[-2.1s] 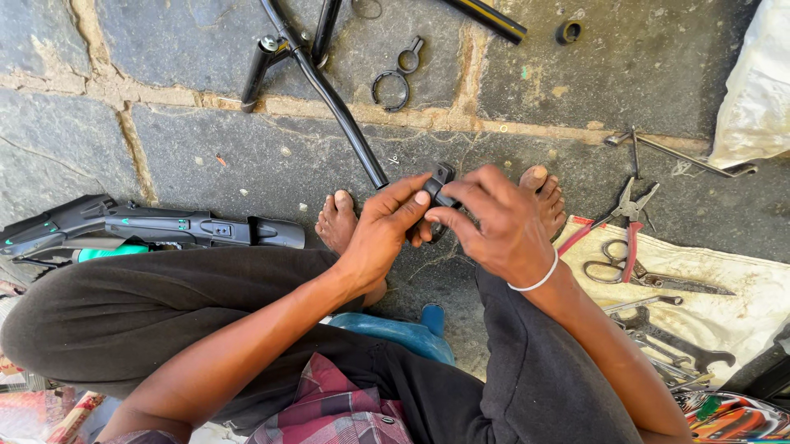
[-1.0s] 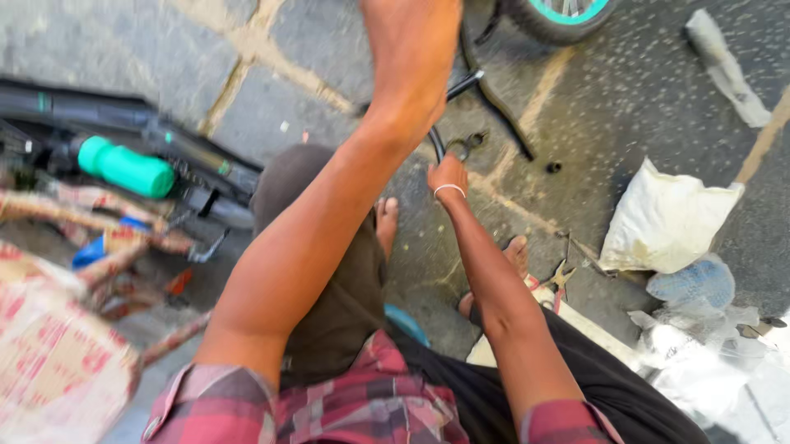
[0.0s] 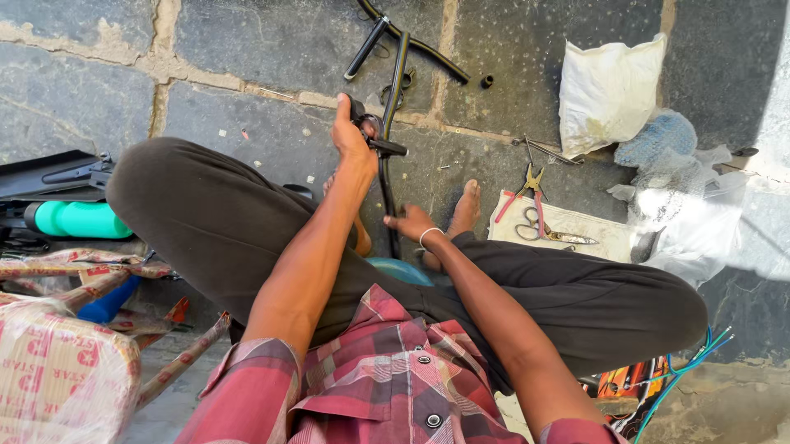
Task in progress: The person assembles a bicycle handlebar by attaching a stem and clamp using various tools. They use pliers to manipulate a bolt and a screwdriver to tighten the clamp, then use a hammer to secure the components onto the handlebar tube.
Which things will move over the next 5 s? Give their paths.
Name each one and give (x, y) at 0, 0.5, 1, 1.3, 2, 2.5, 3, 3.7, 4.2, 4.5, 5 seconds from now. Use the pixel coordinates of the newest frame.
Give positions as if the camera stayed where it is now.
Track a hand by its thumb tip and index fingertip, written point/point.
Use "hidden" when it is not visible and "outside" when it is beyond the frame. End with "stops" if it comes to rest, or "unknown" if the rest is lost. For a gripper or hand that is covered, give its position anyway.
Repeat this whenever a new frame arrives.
black handlebar with stem: (384, 144) (408, 172) (411, 174) (396, 186) (394, 184) (403, 181) (401, 182) (404, 187) (406, 176) (406, 182) (408, 184)
black plastic ring clamp: (363, 121) (400, 158) (416, 186) (422, 192) (446, 199) (446, 202) (448, 208) (450, 211) (456, 206) (447, 203) (442, 207)
small metal wedge nut: hidden hidden hidden (385, 181) (431, 194) hidden hidden hidden (437, 190) (437, 194) hidden
left hand: (337, 94)/(355, 115) (400, 136)/(401, 149) (402, 158)/(417, 174) (368, 173)/(373, 177) (427, 202)/(432, 184) (437, 202)/(443, 187) (440, 206)/(445, 192) (439, 207)/(446, 193) (435, 201)/(431, 184) (436, 205)/(440, 188) (428, 201)/(438, 190)
right hand: (385, 219)/(399, 211) (439, 166)/(436, 160) (431, 180)/(428, 174) (430, 189)/(431, 180) (462, 192)/(455, 190) (460, 199)/(453, 192) (460, 202)/(458, 197) (460, 201)/(459, 198) (472, 197)/(467, 196) (461, 197)/(456, 194) (453, 200)/(449, 194)

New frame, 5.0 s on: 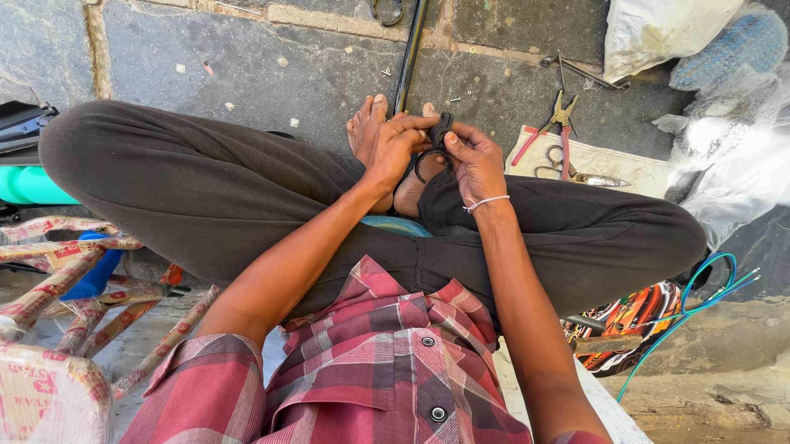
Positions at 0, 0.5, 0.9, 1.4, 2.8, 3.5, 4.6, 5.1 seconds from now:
black handlebar with stem: (396, 116) (404, 115) (399, 108) (401, 118) (404, 98) (398, 85) (370, 121) (370, 121)
black plastic ring clamp: (438, 142) (443, 128) (447, 124) (454, 131) (442, 131) (468, 138) stops
left hand: (422, 135)/(434, 121) (441, 132)/(439, 117) (444, 130)/(443, 116) (451, 130)/(448, 118) (407, 130)/(422, 105) (397, 107)/(395, 71) (416, 138)/(414, 129) (434, 164)/(426, 153)
right hand: (451, 135)/(447, 126) (450, 138)/(452, 127) (450, 138)/(452, 121) (455, 137)/(452, 124) (456, 123)/(442, 124) (478, 112)/(497, 115) (438, 158)/(443, 145) (452, 171)/(464, 166)

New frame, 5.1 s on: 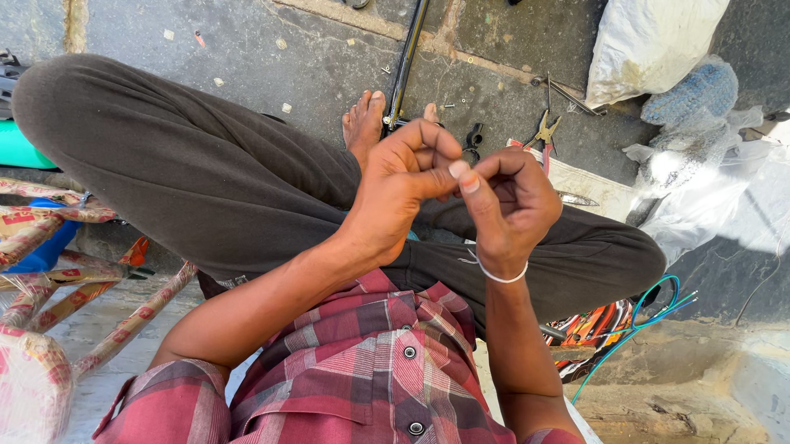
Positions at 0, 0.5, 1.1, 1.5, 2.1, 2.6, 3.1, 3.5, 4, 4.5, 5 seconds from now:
black handlebar with stem: (393, 118) (393, 118) (393, 118) (394, 112) (389, 96) stops
small metal wedge nut: hidden (431, 130) (431, 126) (432, 125) (330, 82) stops
left hand: (458, 166)/(451, 154) (459, 165)/(453, 155) (442, 156)/(436, 142) (437, 142)/(425, 100) (320, 68)/(323, 65) (316, 63)/(324, 60) stops
right hand: (471, 175)/(482, 172) (489, 190)/(541, 145) (545, 166)/(554, 150) (494, 113)/(499, 111) (423, 92)/(418, 94) (412, 99)/(406, 101) (409, 101)/(404, 101) (406, 107)/(404, 100) (407, 108)/(403, 98) (405, 104)/(400, 106) (401, 114)/(403, 93)

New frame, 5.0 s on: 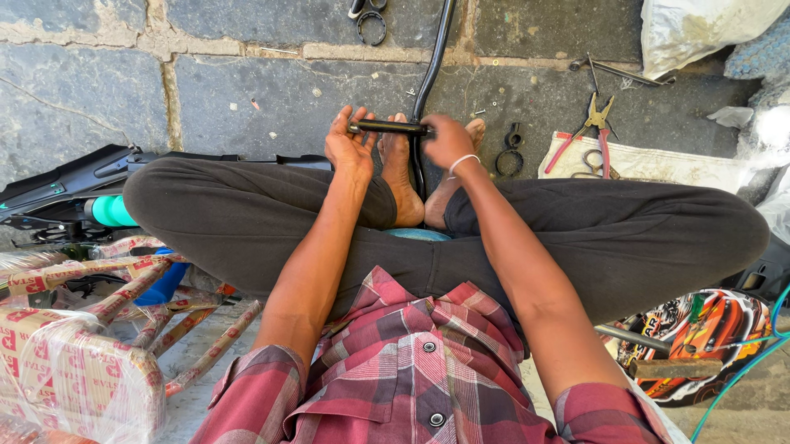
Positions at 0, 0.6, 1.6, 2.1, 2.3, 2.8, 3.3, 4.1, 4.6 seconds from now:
black handlebar with stem: (413, 126) (422, 132) (413, 129) (427, 132) (425, 128) (418, 122) (409, 124) (431, 121) (426, 123)
black plastic ring clamp: (510, 150) (510, 150) (515, 129) (533, 119) (507, 148) (495, 122) (485, 71) (443, 134) (426, 135)
small metal wedge nut: (353, 127) hidden (339, 116) stops
long silver stem bolt: (431, 132) (453, 137) (452, 137) (477, 143) (474, 140) (464, 118) (458, 106) (471, 102) (465, 104)
left hand: (339, 115)/(349, 106) (328, 119)/(330, 115) (404, 127)/(403, 126) (431, 127)/(427, 124) (418, 120)/(419, 119) (407, 117)/(408, 115) (398, 116)/(398, 118) (434, 148)/(428, 122) (387, 120)/(418, 121)
right hand: (427, 139)/(426, 119) (538, 112)/(548, 115) (511, 139)/(521, 133) (528, 118)/(535, 121) (510, 127)/(509, 133) (499, 104)/(495, 114) (482, 72)/(493, 73) (423, 146)/(446, 121) (410, 142)/(423, 121)

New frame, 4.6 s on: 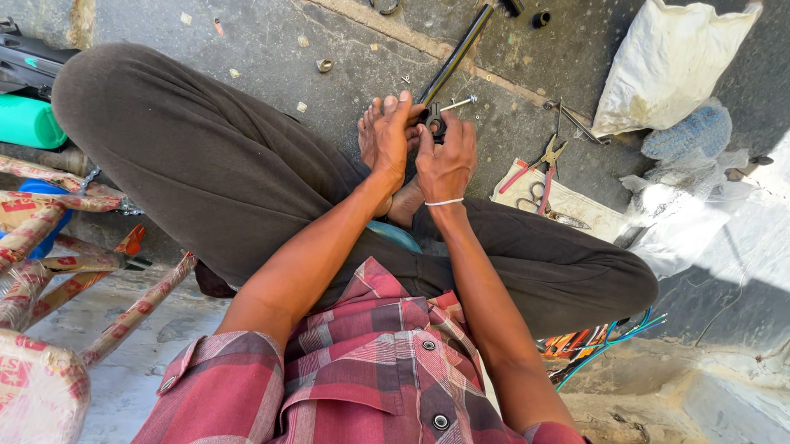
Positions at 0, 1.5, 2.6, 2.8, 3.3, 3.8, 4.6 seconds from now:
black handlebar with stem: (416, 109) (419, 125) (421, 130) (418, 126) (417, 131) (421, 128) (417, 123)
black plastic ring clamp: (434, 126) (478, 150) (469, 158) (470, 152) (465, 159) (469, 158) (461, 153)
red-handled pliers: (548, 162) (548, 162) (548, 162) (559, 167) (557, 170) (575, 148) (475, 120)
long silver stem bolt: (458, 104) (460, 117) (472, 118) (472, 113) (471, 122) (478, 116) hidden
left hand: (399, 95)/(422, 107) (483, 144)/(468, 141) (486, 147)/(482, 142) (482, 143)/(474, 135) (477, 141)/(471, 138) (474, 127)/(474, 139) (462, 122)/(472, 130)
right hand: (425, 129)/(447, 113) (481, 154)/(493, 143) (524, 142)/(523, 138) (541, 171)/(544, 177) (555, 169)/(551, 175) (543, 174)/(577, 160) (477, 139)/(492, 121)

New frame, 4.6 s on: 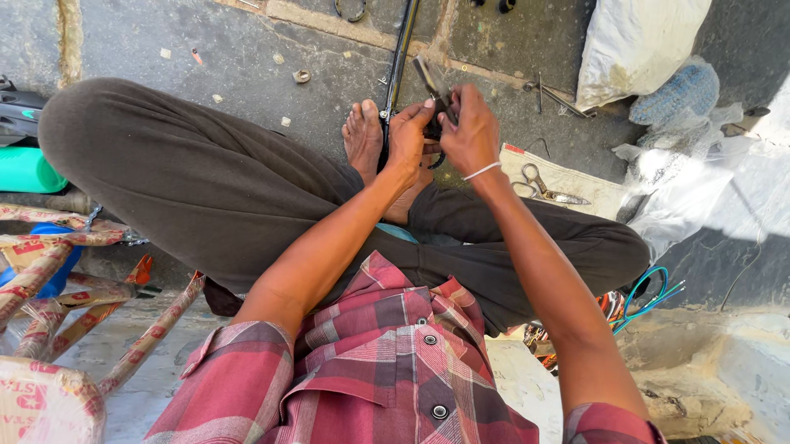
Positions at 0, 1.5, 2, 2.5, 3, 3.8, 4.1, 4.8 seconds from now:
black plastic ring clamp: (433, 133) (427, 130) (429, 135) (421, 124) (423, 130) (427, 133) (426, 129) (414, 119)
red-handled pliers: (438, 96) (440, 145) (452, 149) (435, 134) (422, 141) (441, 146) (442, 141) (431, 135)
left hand: (428, 101)/(440, 109) (387, 96)/(426, 109) (388, 92)/(429, 105) (382, 87)/(428, 104) (381, 95)/(422, 112) (416, 122)/(417, 119) (416, 120)/(416, 118) (402, 110)/(402, 110)
right hand: (444, 116)/(456, 95) (432, 171)/(445, 121) (437, 183)/(432, 175) (427, 174)/(423, 176) (425, 175)/(428, 180) (432, 163)/(433, 163) (435, 170)/(433, 174) (429, 163)/(429, 161)

